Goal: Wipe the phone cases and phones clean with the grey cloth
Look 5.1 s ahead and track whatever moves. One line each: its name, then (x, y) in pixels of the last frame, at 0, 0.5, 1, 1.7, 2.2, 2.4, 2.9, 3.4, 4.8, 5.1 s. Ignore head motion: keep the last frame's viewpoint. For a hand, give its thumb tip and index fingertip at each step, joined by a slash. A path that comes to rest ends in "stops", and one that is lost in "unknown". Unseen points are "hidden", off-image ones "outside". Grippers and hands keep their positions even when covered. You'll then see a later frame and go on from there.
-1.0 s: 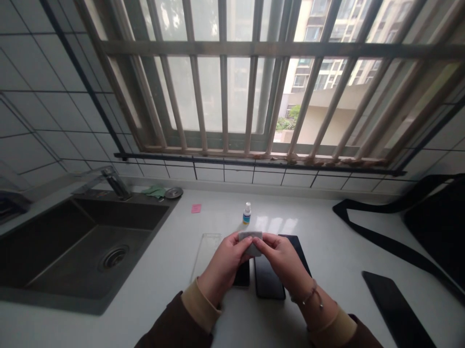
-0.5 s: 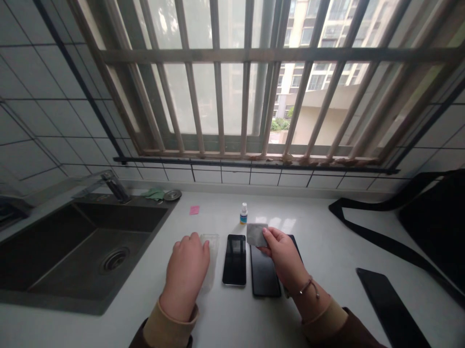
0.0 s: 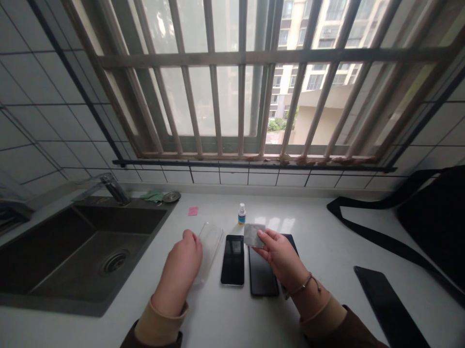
grey cloth: (254, 235) (253, 237) (264, 226) (251, 236) (245, 235) (245, 234) (239, 238) (224, 264) (226, 268) (262, 229)
clear phone case: (208, 251) (236, 236) (239, 248) (245, 264) (243, 267) (240, 265) (238, 260) (227, 243) (231, 244) (232, 250)
left hand: (197, 239)/(197, 240) (236, 233)/(233, 224) (229, 226)/(237, 222) (236, 232)/(254, 236) (240, 234)/(255, 242) (240, 231)/(258, 239) (235, 228)/(252, 230) (218, 220)/(230, 221) (222, 220)/(224, 216) (226, 223)/(235, 220)
right hand: (257, 230)/(255, 231) (255, 232)/(249, 230) (269, 222)/(264, 223) (253, 241)/(244, 233) (249, 243)/(238, 235) (250, 245)/(238, 234) (243, 252)/(230, 246) (235, 271)/(226, 274) (239, 267)/(229, 273) (269, 222)/(261, 223)

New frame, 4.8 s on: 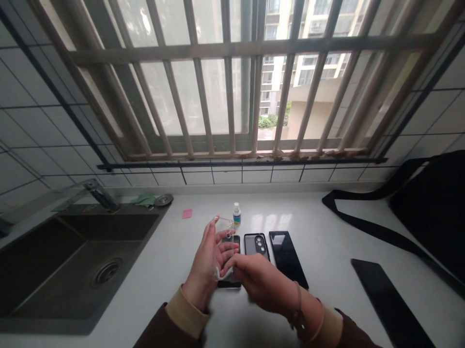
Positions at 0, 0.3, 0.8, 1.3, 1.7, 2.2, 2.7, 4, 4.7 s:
grey cloth: (220, 274) (256, 229) (234, 240) (222, 276) (258, 228) (241, 235) (237, 232) (245, 232) (224, 263)
clear phone case: (225, 247) (225, 253) (232, 262) (221, 252) (229, 255) (234, 260) (236, 260) (230, 248) (213, 242)
left hand: (215, 223)/(218, 218) (219, 225)/(229, 222) (227, 228)/(236, 225) (214, 223)/(220, 221) (223, 225)/(230, 235) (235, 234)/(242, 232) (236, 234)/(242, 231) (220, 226)/(226, 228) (204, 225)/(209, 226)
right hand: (233, 271)/(223, 279) (263, 222)/(255, 223) (243, 252)/(227, 243) (232, 274)/(221, 280) (262, 224)/(256, 224) (249, 245)/(236, 233) (246, 246)/(234, 233) (251, 238)/(242, 229) (235, 263)/(225, 269)

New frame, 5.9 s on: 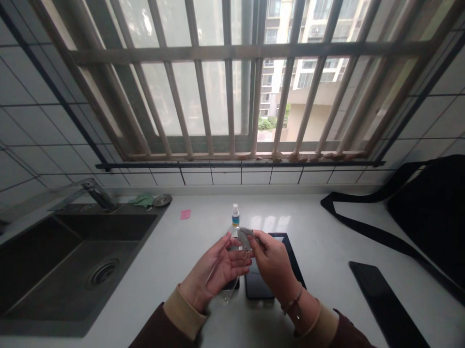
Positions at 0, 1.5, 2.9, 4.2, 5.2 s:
grey cloth: (245, 239) (239, 246) (236, 254) (249, 236) (239, 241)
clear phone case: (228, 268) (228, 252) (225, 248) (240, 276) (235, 256)
left hand: (235, 235)/(243, 246) (217, 230)/(226, 232) (211, 224)/(222, 227) (247, 246)/(245, 238) (226, 232)/(226, 223)
right hand: (254, 237)/(247, 238) (241, 250)/(234, 241) (239, 247)/(234, 250) (254, 236)/(248, 237) (250, 252)/(237, 246)

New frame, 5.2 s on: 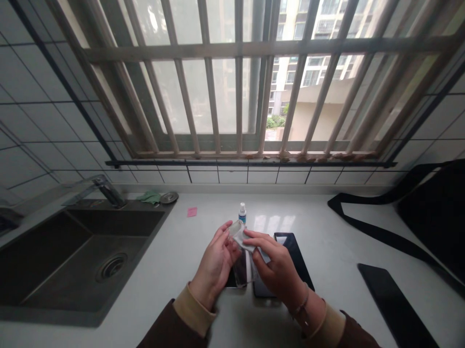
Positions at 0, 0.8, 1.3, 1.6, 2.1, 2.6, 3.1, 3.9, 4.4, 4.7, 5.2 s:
grey cloth: (245, 240) (249, 241) (259, 240) (255, 234) (236, 249) (240, 243) (236, 250) (235, 248) (242, 234) (228, 261) (229, 256)
clear phone case: (240, 254) (234, 237) (228, 236) (241, 253) (240, 252) (242, 254) (232, 242) (235, 243) (238, 245) (219, 242) (225, 243)
left hand: (231, 231)/(231, 222) (227, 229)/(223, 214) (218, 221)/(222, 216) (236, 229)/(241, 220) (234, 229)/(233, 219) (238, 230)/(239, 220) (223, 223)/(224, 214) (225, 226)/(225, 216) (239, 232)/(234, 218) (213, 224)/(218, 221) (218, 225)/(230, 224)
right hand: (256, 250)/(243, 245) (257, 235)/(251, 233) (263, 232)/(258, 232) (260, 241)/(253, 230) (248, 261)/(231, 248) (251, 255)/(236, 241) (247, 261)/(229, 253) (249, 260)/(230, 252) (257, 250)/(242, 235) (242, 271)/(225, 266) (243, 267)/(226, 262)

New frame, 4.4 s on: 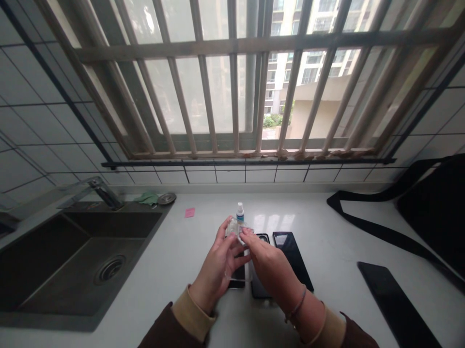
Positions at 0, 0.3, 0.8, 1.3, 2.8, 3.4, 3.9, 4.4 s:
grey cloth: (239, 234) (225, 262) (226, 257) (227, 254) (251, 231) (254, 236) (243, 249) (250, 242)
clear phone case: (235, 246) (213, 243) (219, 244) (214, 243) (236, 262) (237, 268) (227, 249) (199, 262)
left hand: (235, 232)/(231, 218) (210, 225)/(215, 221) (215, 226)/(227, 224) (202, 229)/(213, 226) (244, 238)/(250, 243) (235, 232)/(252, 242) (220, 229)/(229, 234) (198, 235)/(199, 241)
right hand: (255, 250)/(239, 235) (239, 272)/(221, 267) (240, 268)/(222, 263) (240, 264)/(224, 259) (259, 235)/(251, 227) (257, 232)/(251, 230) (245, 244)/(238, 244) (255, 239)/(248, 237)

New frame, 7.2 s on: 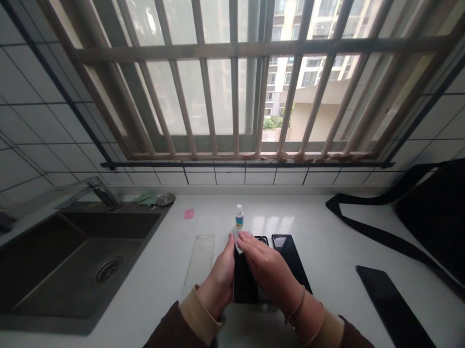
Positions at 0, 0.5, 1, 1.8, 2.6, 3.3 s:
grey cloth: (239, 241) (223, 270) (234, 244) (227, 258) (241, 238) (248, 237)
black phone with light edges: (245, 274) (219, 256) (236, 267) (216, 252) (244, 278) (231, 270)
left hand: (235, 234)/(250, 235) (214, 231)/(225, 228) (228, 232)/(245, 231) (204, 230)/(217, 227) (239, 235)/(255, 235) (236, 232)/(253, 243)
right hand: (249, 252)/(234, 241) (234, 285)/(217, 276) (247, 262)/(229, 247) (242, 270)/(222, 264) (253, 254)/(237, 238) (255, 239)/(247, 242)

